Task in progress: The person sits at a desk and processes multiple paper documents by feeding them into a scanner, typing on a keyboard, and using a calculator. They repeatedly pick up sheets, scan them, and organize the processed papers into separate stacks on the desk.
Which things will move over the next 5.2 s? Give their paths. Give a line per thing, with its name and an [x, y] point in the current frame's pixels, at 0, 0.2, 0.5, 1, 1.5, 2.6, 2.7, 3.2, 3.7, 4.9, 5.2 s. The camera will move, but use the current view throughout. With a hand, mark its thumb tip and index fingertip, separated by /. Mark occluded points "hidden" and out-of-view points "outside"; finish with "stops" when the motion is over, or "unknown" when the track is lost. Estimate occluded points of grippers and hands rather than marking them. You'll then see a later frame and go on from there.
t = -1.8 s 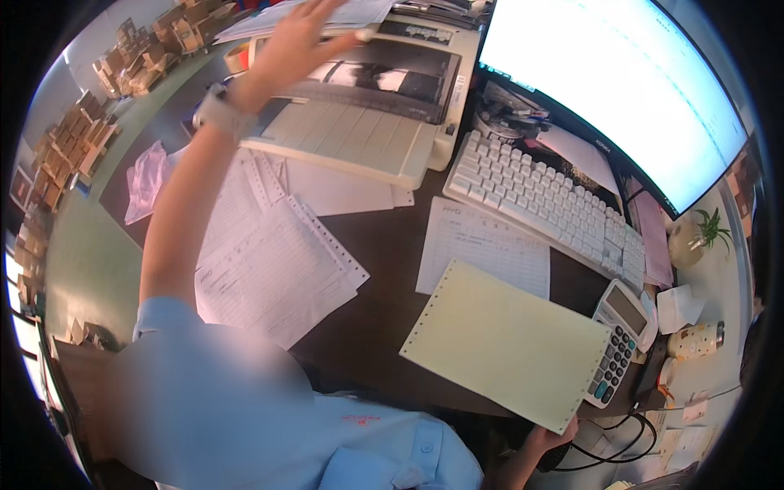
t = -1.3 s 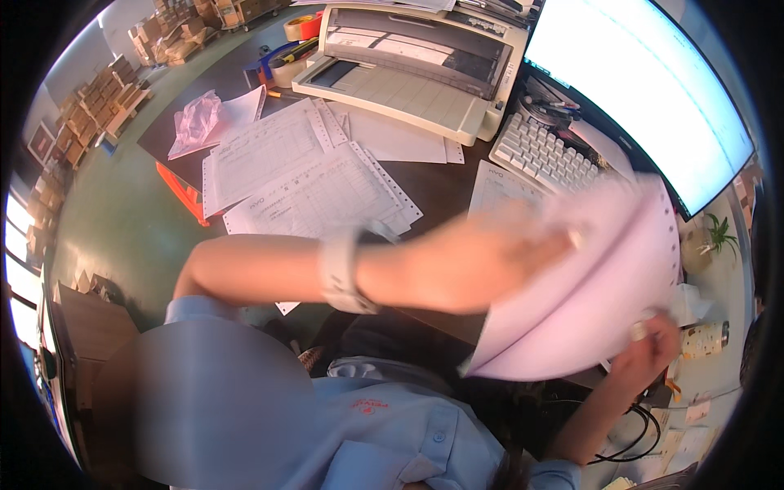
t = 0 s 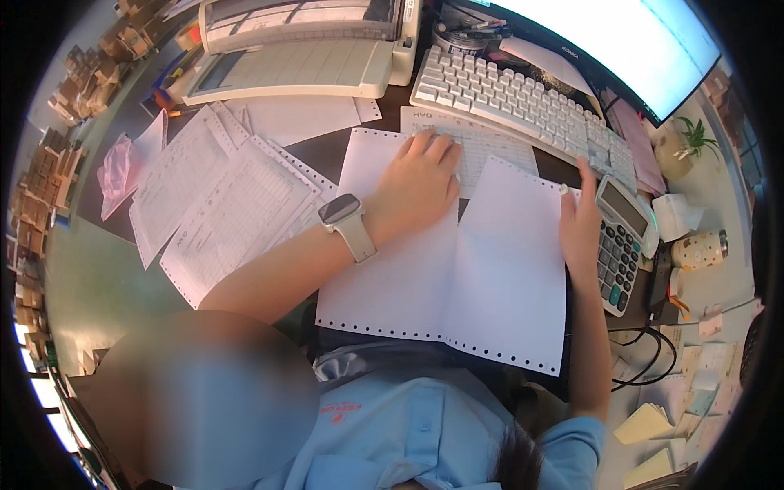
blank perforated form with yellow back: [512, 263] [513, 241] [503, 250] [552, 271] [313, 98] [287, 62] [212, 85] [249, 94] [285, 101] [301, 77] [288, 87]
left hand: [451, 180]/[456, 148] [449, 189]/[452, 146] [427, 251]/[433, 199] [433, 276]/[458, 215] [242, 95]/[260, 83] [232, 68]/[234, 62] [175, 67]/[177, 52] [250, 32]/[243, 29] [262, 133]/[287, 85] [285, 91]/[300, 59] [273, 99]/[286, 65]
right hand: [567, 189]/[585, 159] [582, 217]/[565, 210] [542, 273]/[535, 292] [583, 313]/[573, 311] [554, 257]/[539, 254] [565, 260]/[549, 255] [564, 262]/[548, 257] [556, 272]/[542, 265] [558, 277]/[543, 266] [571, 278]/[559, 268] [637, 268]/[627, 277]

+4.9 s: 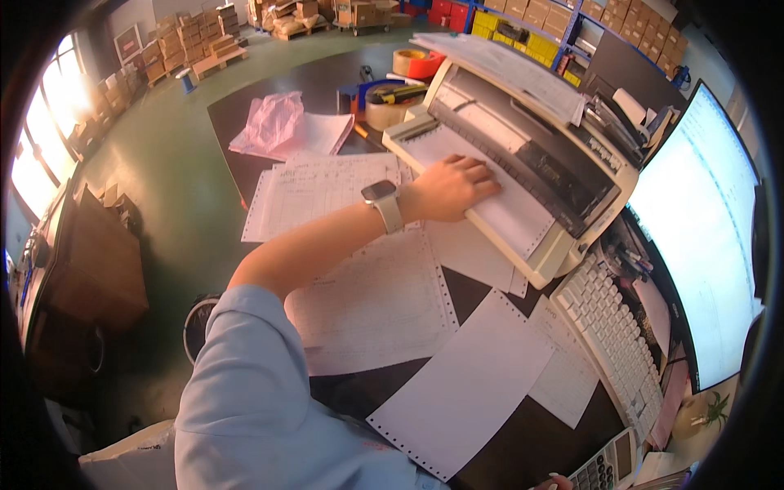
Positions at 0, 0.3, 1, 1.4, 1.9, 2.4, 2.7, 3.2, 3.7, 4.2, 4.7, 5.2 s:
blank perforated form with yellow back: [480, 190] [474, 191] [476, 186] [488, 178] [482, 182] [482, 181] [482, 180] [482, 179] [481, 178] [484, 180] [484, 180] [512, 198]
left hand: [468, 203]/[499, 187] [454, 200]/[485, 183] [453, 196]/[485, 182] [454, 199]/[486, 183] stops
right hand: [554, 485]/[551, 474] outside [625, 466]/[639, 461] stops

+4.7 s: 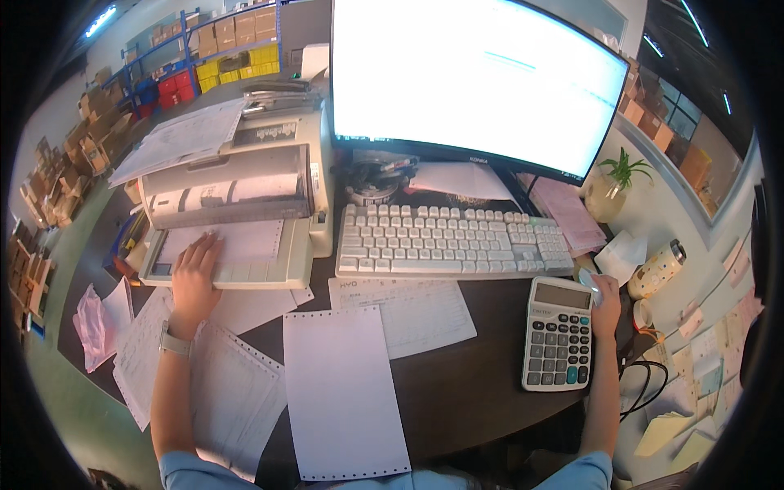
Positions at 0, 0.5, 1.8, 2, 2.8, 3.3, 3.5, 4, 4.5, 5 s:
white printed delivery note: [408, 314] [408, 314] [491, 336] [494, 348] [509, 369] [503, 380] [501, 384] [511, 377] [520, 355] [425, 242]
pink copy sheet: hidden hidden [556, 309] [525, 356] [381, 274] [204, 241] [199, 242] [97, 253] [53, 379] [78, 368]
left hand: [211, 276]/[218, 242] [249, 292]/[245, 240] [502, 331]/[505, 321] [504, 349]/[517, 330] [318, 265]/[331, 250] [136, 268]/[132, 239] [132, 271]/[126, 242] [54, 304]/[44, 281] unknown
right hand: [588, 294]/[595, 278] [589, 292]/[595, 275] [508, 362]/[518, 342] [499, 372]/[509, 356] [559, 387]/[556, 375] unknown

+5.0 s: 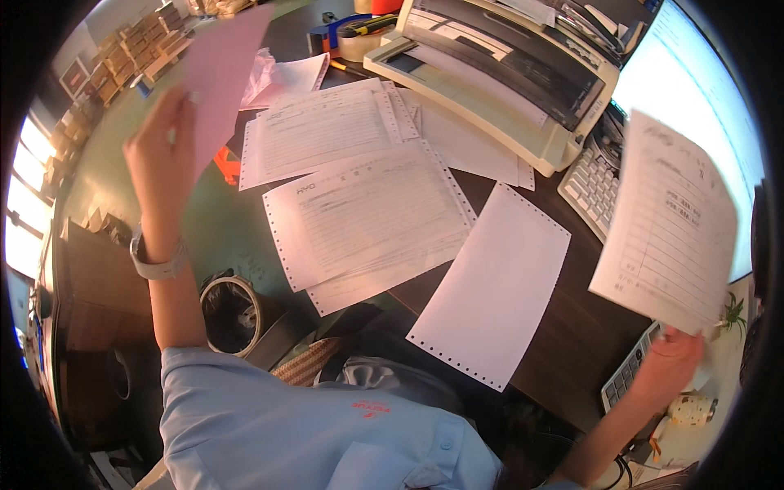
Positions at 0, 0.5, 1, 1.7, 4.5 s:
white printed delivery note: [668, 223] [580, 296] stops
pink copy sheet: [223, 86] [370, 171] [391, 168] [381, 165] [381, 165]
left hand: [192, 102]/[192, 82] [387, 206]/[391, 199] [422, 229]/[440, 196] [585, 229]/[607, 194] [589, 244]/[599, 198]
right hand: [692, 346]/[692, 315] [611, 363]/[594, 361] outside [675, 380]/[682, 378] [654, 383]/[667, 372]

